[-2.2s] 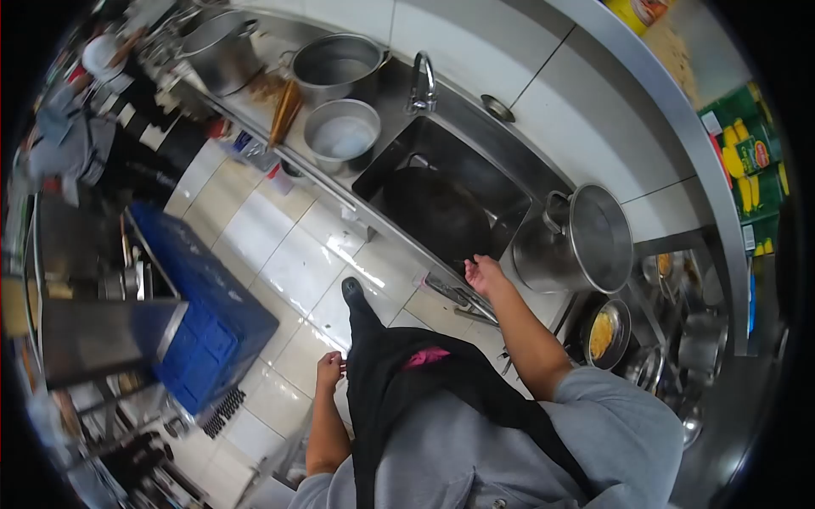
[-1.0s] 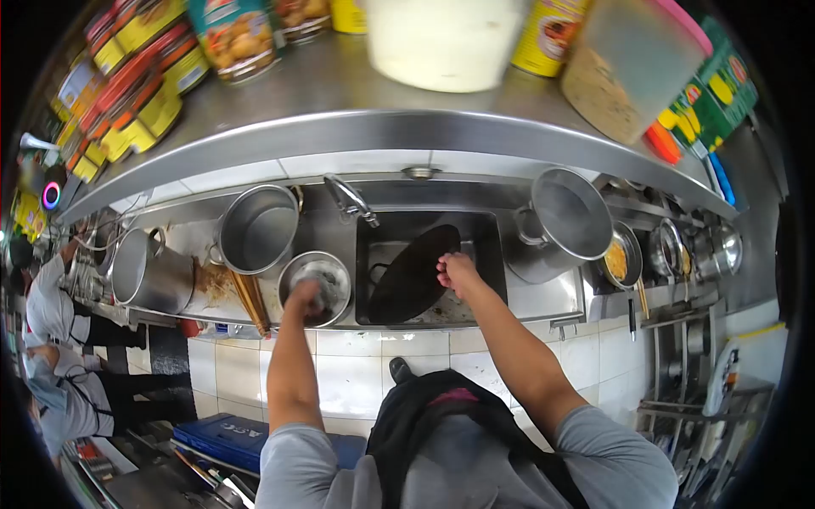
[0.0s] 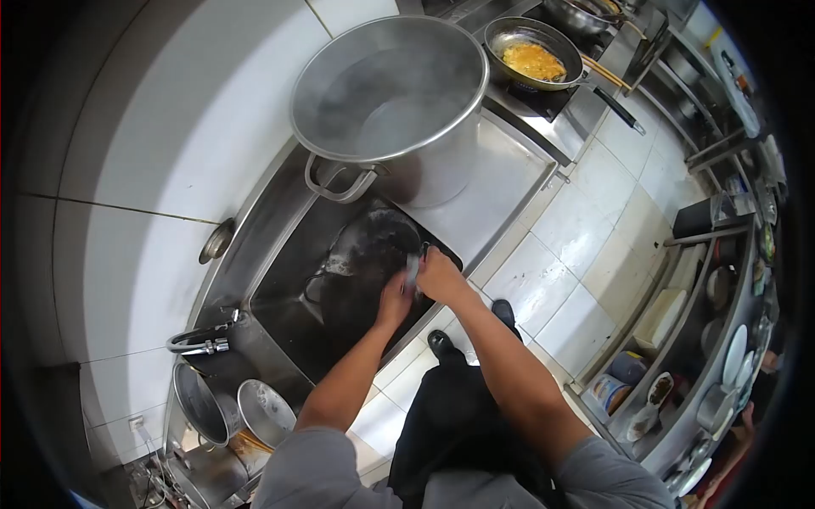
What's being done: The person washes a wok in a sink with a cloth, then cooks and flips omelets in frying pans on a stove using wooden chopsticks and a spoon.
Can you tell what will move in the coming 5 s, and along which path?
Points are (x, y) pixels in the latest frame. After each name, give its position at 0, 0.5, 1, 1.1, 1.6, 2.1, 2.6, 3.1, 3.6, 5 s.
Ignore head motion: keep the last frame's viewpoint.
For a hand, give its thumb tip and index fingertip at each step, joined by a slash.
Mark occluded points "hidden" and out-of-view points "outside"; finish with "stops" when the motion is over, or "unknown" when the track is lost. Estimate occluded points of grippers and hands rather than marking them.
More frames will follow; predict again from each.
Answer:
large black wok: (369, 274) (365, 276) (363, 270) (367, 270) (365, 269) (370, 269) (346, 280) (330, 320) (358, 291) (363, 272)
green scouring cloth: (413, 271) (406, 240) (391, 258) (380, 290) (389, 298) (405, 271) (352, 283) (274, 392) (380, 286) (380, 342)
left hand: (401, 282)/(400, 267) (405, 250)/(399, 233) (390, 277)/(377, 253) (380, 294)/(370, 270) (388, 301)/(381, 284) (403, 280)/(400, 264) (368, 298)/(366, 283) (287, 394)/(276, 385) (376, 289)/(377, 268) (378, 335)/(377, 325)
right hand: (421, 258)/(428, 256) (418, 264)/(425, 256) (417, 263)/(424, 257) (417, 263)/(424, 257) (412, 264)/(420, 260) (415, 259)/(422, 256) (359, 272)/(361, 279) (316, 294)/(318, 297) (425, 259)/(432, 255) (407, 250)/(417, 255)

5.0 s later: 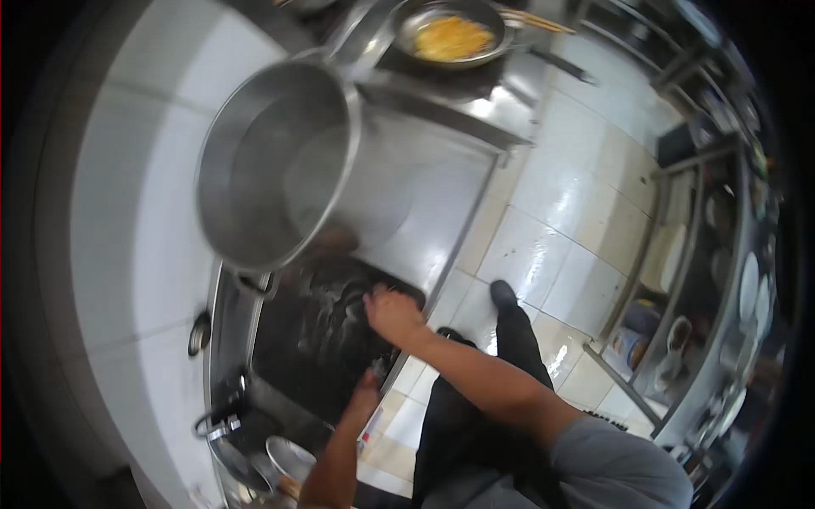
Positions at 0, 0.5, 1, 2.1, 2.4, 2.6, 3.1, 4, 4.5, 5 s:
large black wok: (331, 328) (336, 323) (329, 322) (362, 280) (338, 323) (337, 319) (335, 314) (339, 332) (289, 393) (274, 426)
green scouring cloth: (377, 373) (372, 296) (374, 338) hidden hidden (340, 309) (331, 280) (342, 387) (289, 487) (289, 487)
chrome faucet: (219, 422) (219, 422) (219, 422) (219, 422) (219, 422) (219, 422) (219, 422) (213, 427) (210, 430) (211, 440)
left hand: (373, 368)/(371, 357) (382, 303)/(372, 288) (374, 338)/(365, 319) (408, 280)/(408, 268) (368, 368)/(363, 354) (363, 329)/(353, 313) (339, 272)/(321, 268) (343, 393)/(342, 381) (251, 403)/(229, 395) (282, 353)/(284, 346)
right hand: (367, 295)/(380, 294) (369, 294)/(382, 292) (369, 296)/(378, 292) (363, 312)/(369, 302) (382, 306)/(387, 307) (384, 286)/(388, 287) (382, 284)/(389, 281) (373, 286)/(379, 288) (264, 405)/(267, 402) (225, 429)/(235, 422)

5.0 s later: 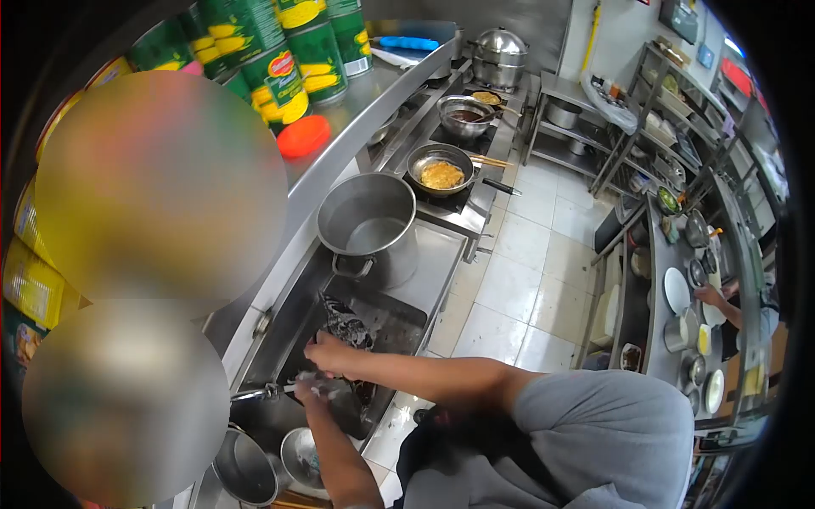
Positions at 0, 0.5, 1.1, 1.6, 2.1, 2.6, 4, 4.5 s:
large black wok: (346, 344) (350, 362) (325, 391) (326, 367) (315, 368) (305, 371) (313, 407) (322, 348)
left hand: (309, 368)/(311, 364) (311, 383)/(312, 381) (276, 435)/(283, 435) (322, 436)/(324, 436) (322, 436)/(322, 435) (316, 447)/(317, 444) (304, 486)/(289, 485) (343, 410)/(339, 406)
right hand: (305, 346)/(311, 347) (350, 308)/(351, 303) (348, 325)/(355, 325) (316, 286)/(321, 291) (298, 273)/(303, 270) (273, 280)/(273, 281) (294, 327)/(301, 328) (246, 290)/(251, 281)

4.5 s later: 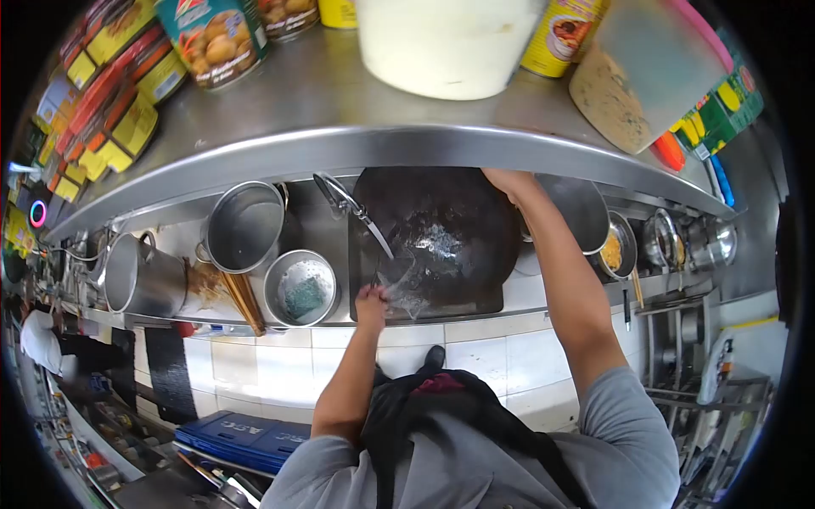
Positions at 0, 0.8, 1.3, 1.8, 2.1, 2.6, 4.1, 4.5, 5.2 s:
large black wok: (437, 239) (411, 256) (398, 266) (409, 269) (405, 270) (414, 265) (444, 250) (455, 266) (639, 417)
left hand: (371, 286)/(372, 280) (382, 249)/(391, 245) (354, 261)/(358, 255) (412, 293)/(413, 286) (391, 289)/(396, 281) (378, 237)/(390, 236) (346, 198)/(354, 196) (394, 260)/(409, 267) (591, 390)/(591, 401)
right hand: (470, 141)/(474, 139) (412, 243)/(430, 249) (368, 254)/(383, 245) (447, 299)/(455, 296) (431, 290)/(438, 284) (409, 302)/(420, 298) (468, 190)/(478, 204) (496, 294)/(501, 315) (683, 438)/(675, 452)

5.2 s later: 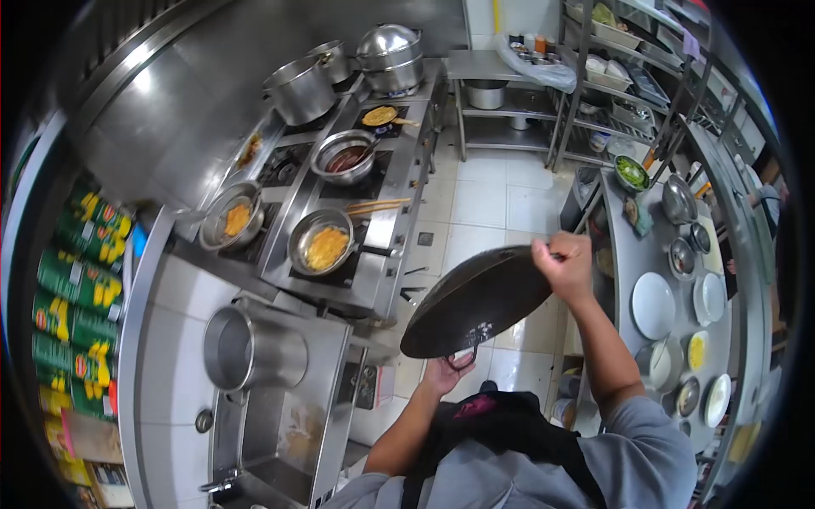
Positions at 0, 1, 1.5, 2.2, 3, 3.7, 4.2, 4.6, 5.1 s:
large black wok: (481, 300) (487, 163) (418, 192) hidden hidden hidden hidden hidden hidden
small frying pan with wooden handle: (379, 117) (379, 117) (379, 117) (379, 117) (383, 111) (439, 154) (484, 39) (502, 175) (433, 145)
round omelet: (379, 116) (379, 116) (379, 116) (379, 116) (384, 109) (438, 150) (482, 13) (501, 168) (433, 140)
left hand: (439, 340)/(456, 339) (475, 179)/(471, 171) (411, 214)/(404, 212) (454, 204)/(454, 213) (391, 121)/(398, 128) (476, 156)/(490, 152) (544, 103)/(554, 125) (529, 181)/(532, 173) (472, 153)/(489, 153)
right hand: (536, 241)/(560, 259) (539, 209)/(537, 216) (514, 193)/(514, 197) (499, 198)/(504, 200) (521, 135)/(522, 139) (469, 107)/(467, 110) (460, 120)/(460, 124) (463, 121)/(463, 125) (485, 116)/(487, 119)

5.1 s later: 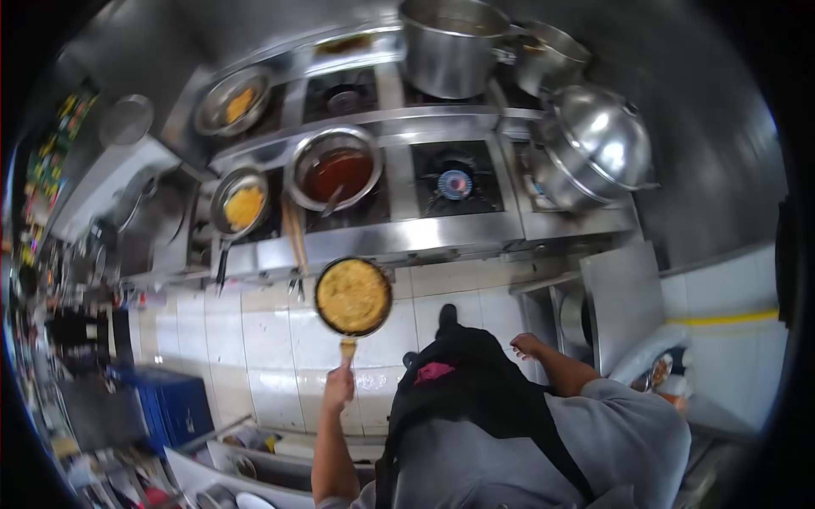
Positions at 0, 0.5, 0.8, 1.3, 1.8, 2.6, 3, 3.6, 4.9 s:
small frying pan with wooden handle: (353, 296) (456, 172) stops
round omelet: (353, 296) (457, 169) stops
long wooden chopstick: (294, 238) (294, 238) (294, 238) (287, 244) (398, 215) (461, 167) (443, 156) (437, 146) (435, 157)
long wooden chopstick: (299, 238) (299, 238) (299, 238) (290, 244) (432, 214) (491, 165) (486, 155) (465, 162) (476, 170)
left hand: (344, 356)/(348, 379) (449, 205)/(450, 226) (409, 229)/(405, 234) (305, 267)/(307, 269) (373, 245)/(378, 241) (441, 170)/(448, 165) (441, 155)/(443, 153) (426, 137)/(422, 135) (421, 148)/(415, 146)
right hand: (511, 340)/(510, 342) (533, 317)/(530, 319) (525, 319)/(522, 322) (352, 273)/(353, 279) (416, 232)/(410, 234) (509, 176)/(508, 179) (497, 163)/(495, 163) (476, 165)/(476, 166) (495, 175)/(494, 177)

